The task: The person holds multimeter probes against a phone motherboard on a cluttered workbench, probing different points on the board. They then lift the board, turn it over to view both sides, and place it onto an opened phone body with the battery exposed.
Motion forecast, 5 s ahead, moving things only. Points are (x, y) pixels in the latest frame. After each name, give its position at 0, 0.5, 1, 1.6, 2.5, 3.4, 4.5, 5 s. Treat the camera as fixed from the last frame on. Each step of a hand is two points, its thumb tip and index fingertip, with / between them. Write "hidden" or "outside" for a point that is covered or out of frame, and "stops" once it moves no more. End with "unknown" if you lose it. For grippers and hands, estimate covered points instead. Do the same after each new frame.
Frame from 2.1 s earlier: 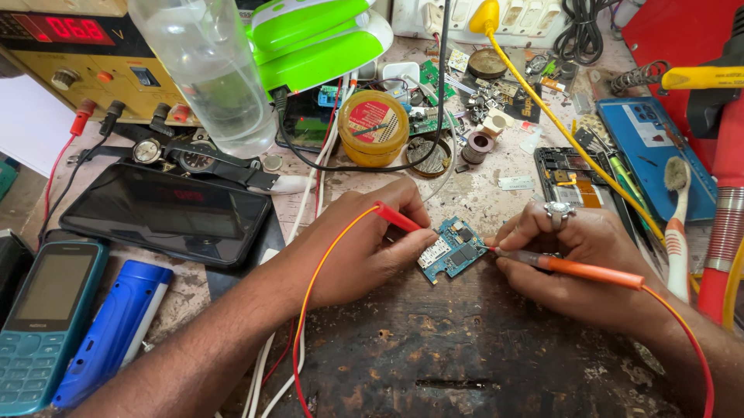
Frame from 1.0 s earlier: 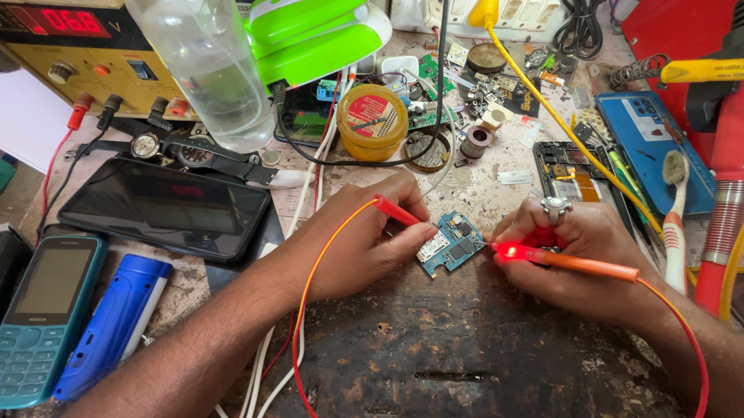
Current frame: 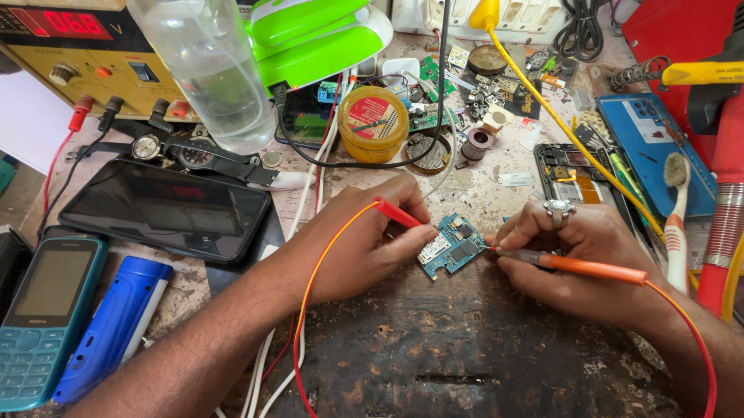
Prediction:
red test probe: (399, 215) (418, 231) (408, 234) (424, 250) (424, 285) hidden (470, 328) (489, 358)
orange test probe with red LED: (571, 265) (591, 281) (585, 284) (603, 301) (607, 333) (634, 346) (659, 374) (672, 415)
left hand: (434, 237)/(417, 225) (453, 254)/(435, 241) (444, 259)/(427, 246) (464, 274)/(444, 260) (462, 311)/(442, 291) unknown
right hand: (505, 265)/(512, 252) (523, 281)/(526, 268) (516, 286)/(524, 272) (538, 302)/(546, 296) (536, 322)/(545, 315) (559, 335)/(567, 327) (578, 363)/(583, 353) (581, 400)/(580, 370)

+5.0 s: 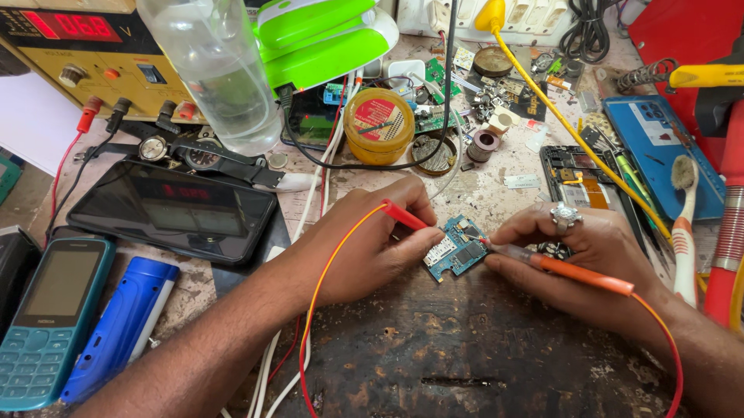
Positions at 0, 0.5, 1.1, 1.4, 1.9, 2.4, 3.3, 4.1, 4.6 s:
red test probe: (406, 217) (513, 181) (512, 183) (512, 180) (518, 181) (522, 184) (506, 129) (482, 130) (486, 122)
orange test probe with red LED: (563, 268) (675, 235) (676, 237) (671, 237) (680, 238) (684, 242) (689, 177) (700, 164) (701, 152)
left hand: (438, 242)/(421, 231) (556, 203)/(528, 193) (556, 204)/(527, 195) (558, 203)/(530, 192) (563, 203)/(534, 192) (568, 210)/(539, 198) (556, 147)/(529, 145) (535, 152)/(512, 153) (537, 144)/(519, 140)
right hand: (493, 267)/(494, 244) (604, 237)/(592, 212) (609, 238)/(593, 214) (601, 239)/(587, 210) (609, 240)/(591, 213) (620, 245)/(603, 220) (622, 174)/(615, 154) (639, 160)/(634, 141) (635, 144)/(622, 117)

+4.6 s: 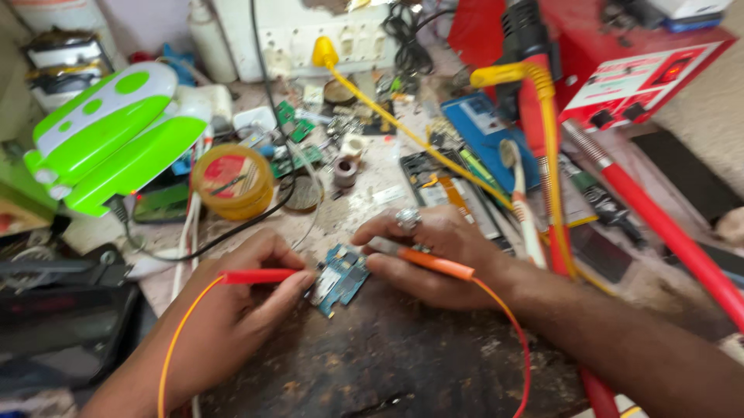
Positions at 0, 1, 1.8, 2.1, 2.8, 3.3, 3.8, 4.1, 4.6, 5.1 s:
red test probe: (262, 276) (238, 304) (240, 293) (240, 293) (230, 288) (235, 289) (241, 289) (245, 288) stops
orange test probe with red LED: (421, 259) (383, 259) (379, 261) (380, 259) (410, 227) (406, 247) (409, 239) (408, 251) stops
blue phone motherboard: (341, 279) (341, 279) (341, 279) (341, 279) (315, 285) (307, 283) (302, 276) stops
left hand: (307, 282)/(300, 275) (274, 318)/(259, 299) (275, 305)/(258, 289) (272, 306)/(257, 291) (264, 303)/(250, 286) (271, 299)/(261, 282) (277, 294)/(265, 280) (279, 294)/(268, 283) (277, 291)/(263, 278) (279, 289)/(265, 277)
right hand: (377, 263)/(365, 242) (348, 288)/(337, 273) (345, 286)/(330, 266) (346, 284)/(330, 265) (361, 261)/(352, 263) (346, 252)/(342, 244) (364, 264)/(366, 260) (364, 267)/(364, 258) stops

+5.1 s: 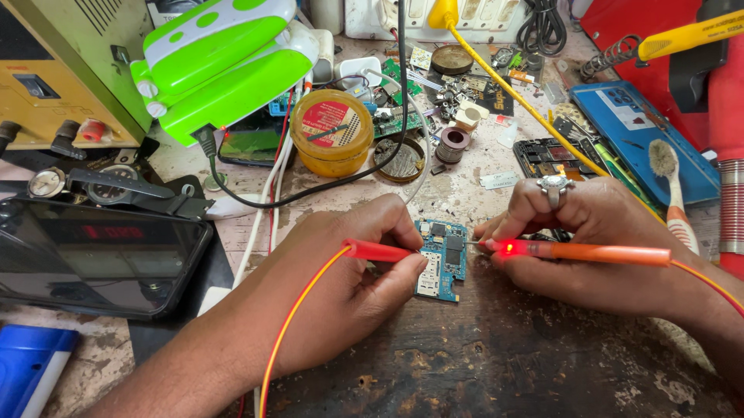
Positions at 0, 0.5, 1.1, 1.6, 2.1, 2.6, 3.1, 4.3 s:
orange test probe with red LED: (578, 252) (576, 246) (575, 244) (572, 245) (570, 244) (595, 260) (590, 273) (563, 275)
left hand: (427, 269)/(404, 250) (423, 267)/(401, 247) (422, 266)/(401, 246) (423, 265)/(401, 246) (422, 265)/(400, 246) (417, 263)/(396, 240) stops
right hand: (503, 264)/(503, 253) (503, 256)/(506, 248) (500, 255)/(502, 243) (498, 257)/(496, 246) (495, 257)/(495, 246) (516, 266)/(506, 245) (503, 283)/(505, 269) (488, 281)/(491, 261)

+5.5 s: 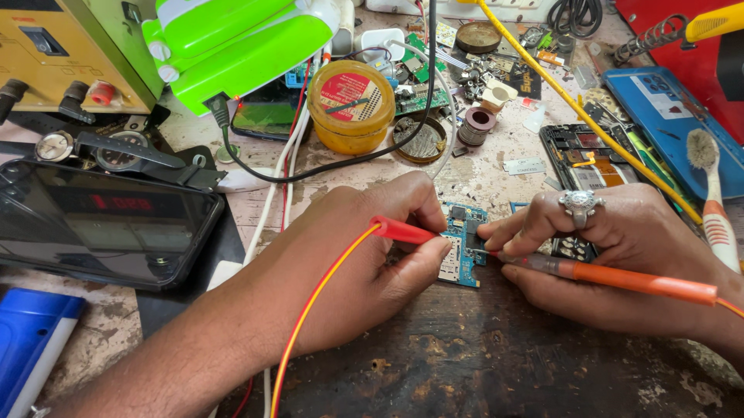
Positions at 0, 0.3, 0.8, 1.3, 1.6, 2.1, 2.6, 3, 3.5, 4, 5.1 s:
red test probe: (406, 231) (405, 231) (405, 230) (404, 230) (406, 228) (406, 228) (405, 226) (406, 224) (405, 222) (411, 214) (362, 232)
orange test probe with red LED: (604, 275) (602, 273) (602, 273) (599, 271) (600, 268) (596, 269) (592, 266) (592, 263) (593, 262) (623, 223) (403, 193)
blue phone motherboard: (463, 245) (463, 245) (463, 245) (463, 245) (463, 245) (463, 245) (463, 245) (463, 245) (463, 245) (471, 203) (444, 255)
left hand: (445, 255)/(423, 229) (447, 254)/(425, 227) (447, 254)/(421, 229) (444, 254)/(422, 227) (445, 251)/(423, 224) (446, 252)/(424, 225) (447, 249)/(423, 225) (446, 247)/(423, 221) (447, 245)/(425, 219) (471, 226)/(456, 181) (440, 218)/(479, 199)
right hand: (518, 277)/(525, 258) (517, 277)/(524, 258) (521, 279)/(523, 258) (516, 273)/(519, 258) (515, 274)/(519, 257) (514, 273)/(518, 253) (514, 271)/(514, 250) (513, 271)/(516, 251) (513, 270)/(519, 252) (525, 235)/(517, 221) outside

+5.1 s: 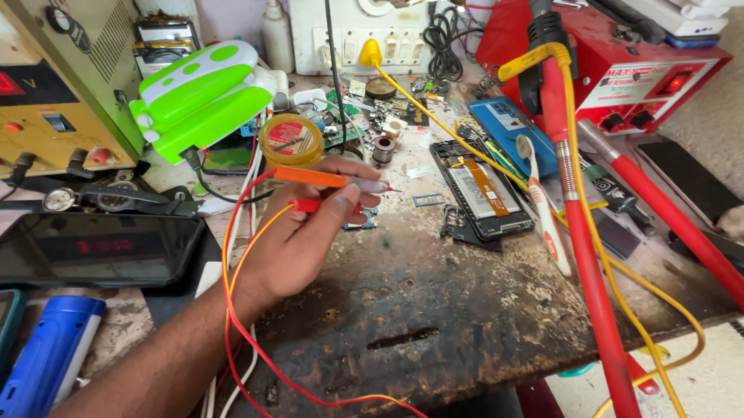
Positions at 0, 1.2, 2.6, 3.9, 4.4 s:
red test probe: (312, 206) (341, 209) (332, 192) (317, 179) (303, 154)
orange test probe with red LED: (331, 180) (356, 188) (343, 162) (506, 171) (458, 190)
small beige cloth: hidden (436, 140) (69, 220) hidden hidden
left hand: (352, 190)/(374, 179) (369, 210)/(382, 191) (364, 176)/(368, 167) (353, 157)/(356, 133) (320, 127)/(343, 137)
right hand: (670, 176)/(664, 168) (405, 117)/(389, 86) (495, 197)/(498, 141) (446, 157)/(452, 151) (403, 189)/(409, 174)

